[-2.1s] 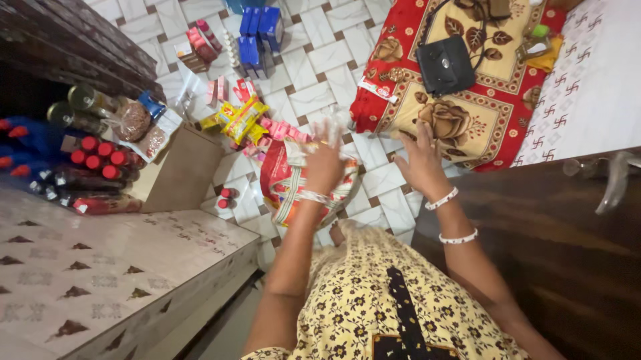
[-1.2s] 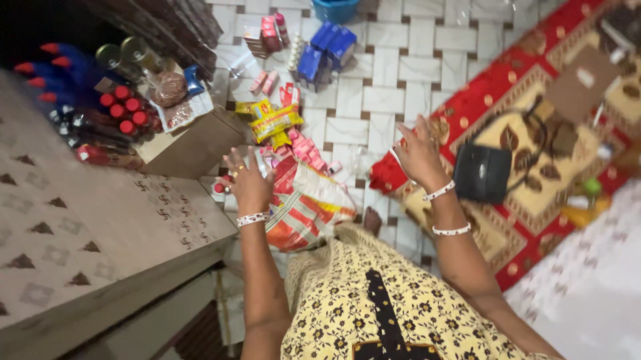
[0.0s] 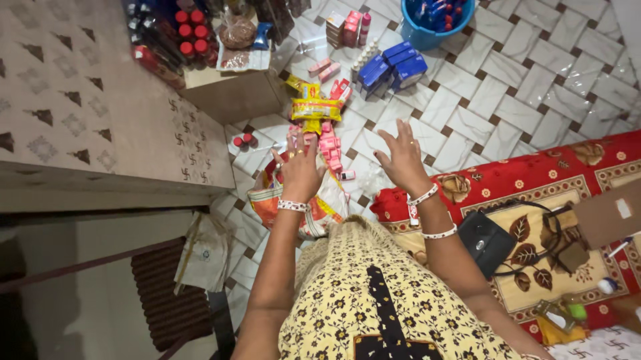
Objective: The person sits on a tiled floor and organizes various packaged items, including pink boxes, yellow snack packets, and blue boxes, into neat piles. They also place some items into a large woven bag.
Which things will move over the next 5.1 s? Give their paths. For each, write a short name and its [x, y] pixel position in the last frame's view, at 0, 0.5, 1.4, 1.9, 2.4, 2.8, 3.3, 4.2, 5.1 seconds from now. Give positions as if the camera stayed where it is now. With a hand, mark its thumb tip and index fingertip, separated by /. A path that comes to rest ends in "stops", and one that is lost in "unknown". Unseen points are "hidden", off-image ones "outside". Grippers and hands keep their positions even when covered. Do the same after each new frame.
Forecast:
left hand: [325, 169]/[314, 137] [292, 180]/[274, 148] [255, 181]/[232, 158] [269, 161]/[252, 140] [322, 104]/[308, 79] [349, 77]/[339, 47] [370, 53]/[363, 25] outside outside
right hand: [376, 155]/[380, 132] [365, 160]/[370, 138] [350, 147]/[356, 127] [382, 103]/[389, 88] [445, 55]/[451, 38] [466, 56]/[473, 40] [462, 35]/[469, 17] outside outside

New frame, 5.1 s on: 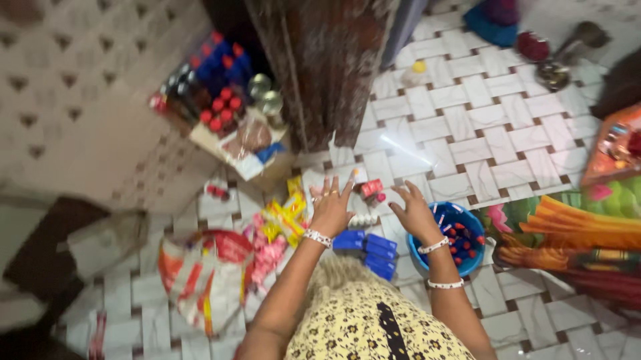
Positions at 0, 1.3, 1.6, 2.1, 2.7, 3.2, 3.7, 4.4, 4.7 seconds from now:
left hand: [353, 217]/[350, 181] [180, 315]/[139, 309] [184, 309]/[148, 298] [182, 290]/[151, 274] [199, 283]/[168, 267] [237, 268]/[207, 259] [248, 270]/[226, 269] [231, 250]/[220, 246] [222, 246]/[209, 243]
right hand: [390, 205]/[393, 186] [302, 226]/[297, 210] [296, 224]/[292, 206] [301, 227]/[299, 209] [291, 221]/[288, 203] [294, 207]/[286, 194] [287, 228]/[282, 218] [281, 234]/[281, 211] [280, 234]/[278, 212]

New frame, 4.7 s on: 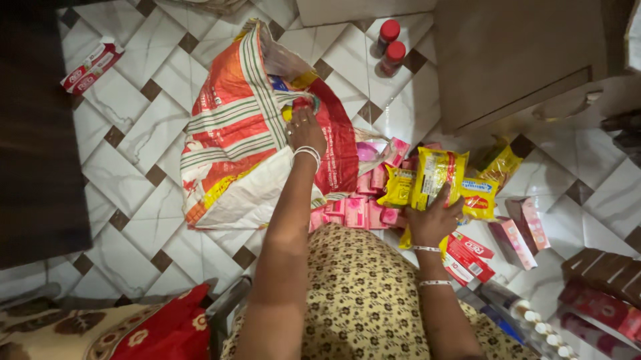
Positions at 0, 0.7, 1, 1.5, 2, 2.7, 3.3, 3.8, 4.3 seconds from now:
red and white woven bag: [265, 130] [259, 172] [254, 183] [234, 196] [221, 206] [268, 194] [270, 191] [242, 203] [231, 207]
yellow noodle packet: [437, 185] [401, 170] [314, 194] [295, 237] [258, 149] [275, 151] [275, 151] [275, 151] hidden
yellow noodle packet: [469, 195] [469, 195] [469, 195] [469, 195] [469, 195] [426, 182] [430, 180] [407, 164] [265, 148]
left hand: [314, 130]/[305, 108] [241, 99]/[229, 75] [186, 102]/[189, 95] [164, 108]/[169, 98] [187, 115]/[190, 105] [250, 121]/[256, 94] [208, 117]/[203, 114] [193, 113]/[188, 105] [184, 123]/[181, 96]
right hand: [407, 208]/[450, 183] [393, 183]/[413, 153] [310, 218]/[312, 172] [286, 253]/[279, 215] [247, 167]/[241, 133] [419, 211]/[416, 173] [422, 216]/[419, 170] [392, 185]/[386, 152] [248, 154]/[256, 106]

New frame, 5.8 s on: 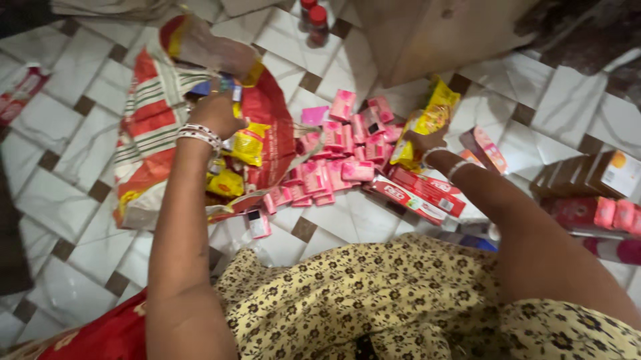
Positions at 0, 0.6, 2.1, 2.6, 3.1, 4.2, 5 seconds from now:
red and white woven bag: [205, 130] [212, 131] [170, 147] [114, 177] [116, 190] [139, 199] [139, 199]
yellow noodle packet: [428, 122] [321, 114] [154, 184] stops
left hand: [245, 126]/[230, 93] [138, 84]/[120, 57] unknown
right hand: [407, 134]/[448, 123] [339, 127]/[330, 111] [124, 56]/[131, 70] unknown

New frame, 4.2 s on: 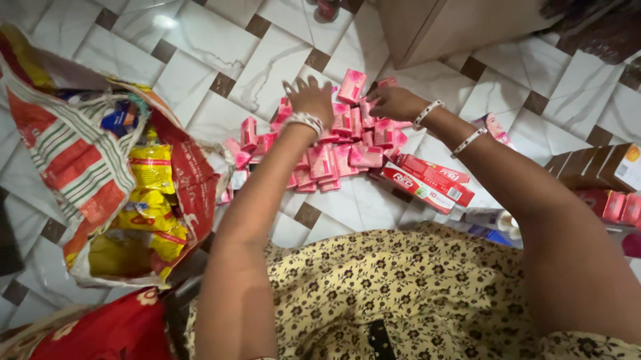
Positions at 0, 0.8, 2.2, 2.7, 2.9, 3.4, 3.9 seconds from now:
pair of red toothpaste boxes: [429, 182] [436, 188] [425, 149] [426, 154] [427, 155] [439, 99] [445, 115]
left hand: [330, 111]/[326, 81] [394, 181]/[403, 155] [427, 175]/[423, 165] [439, 187]/[431, 146] [441, 189]/[431, 151] [413, 159]/[400, 131] [401, 177]/[402, 149]
right hand: [371, 115]/[368, 101] [422, 188]/[419, 151] [437, 180]/[435, 140] [423, 190]/[431, 146] [421, 188]/[429, 149] [433, 133]/[457, 113] [422, 150]/[431, 126]

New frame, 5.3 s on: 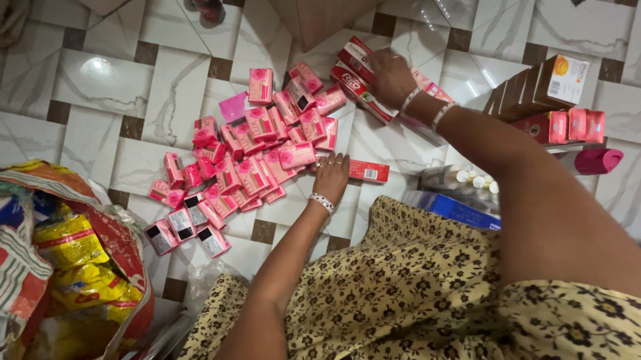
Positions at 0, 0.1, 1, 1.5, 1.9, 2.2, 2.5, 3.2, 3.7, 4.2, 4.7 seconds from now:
red toothpaste box: [363, 58] [379, 66] stops
red toothpaste box: [361, 170] [361, 170] [366, 80] [372, 85] stops
pair of pink and orange cartons: [429, 92] [429, 92] [429, 92] [429, 92] [432, 97] [438, 81] [446, 66] [450, 48] [429, 41] [407, 40] [408, 20]
left hand: [343, 170]/[345, 156] [343, 169]/[345, 156] [341, 150]/[333, 122] [376, 135]/[355, 114] [375, 139]/[356, 119] [374, 138]/[357, 118] [368, 142]/[353, 124] [361, 145]/[347, 128] [358, 147]/[344, 130] [361, 139]/[345, 125] [366, 107]/[360, 102]
right hand: [369, 89]/[369, 66] [365, 105]/[356, 82] [362, 102]/[380, 84] [405, 67]/[405, 54] [416, 131]/[430, 79] [425, 109]/[440, 81] [427, 97]/[450, 68] [425, 82]/[454, 53] [414, 76]/[432, 41] [399, 71]/[418, 36] [397, 65]/[412, 27]

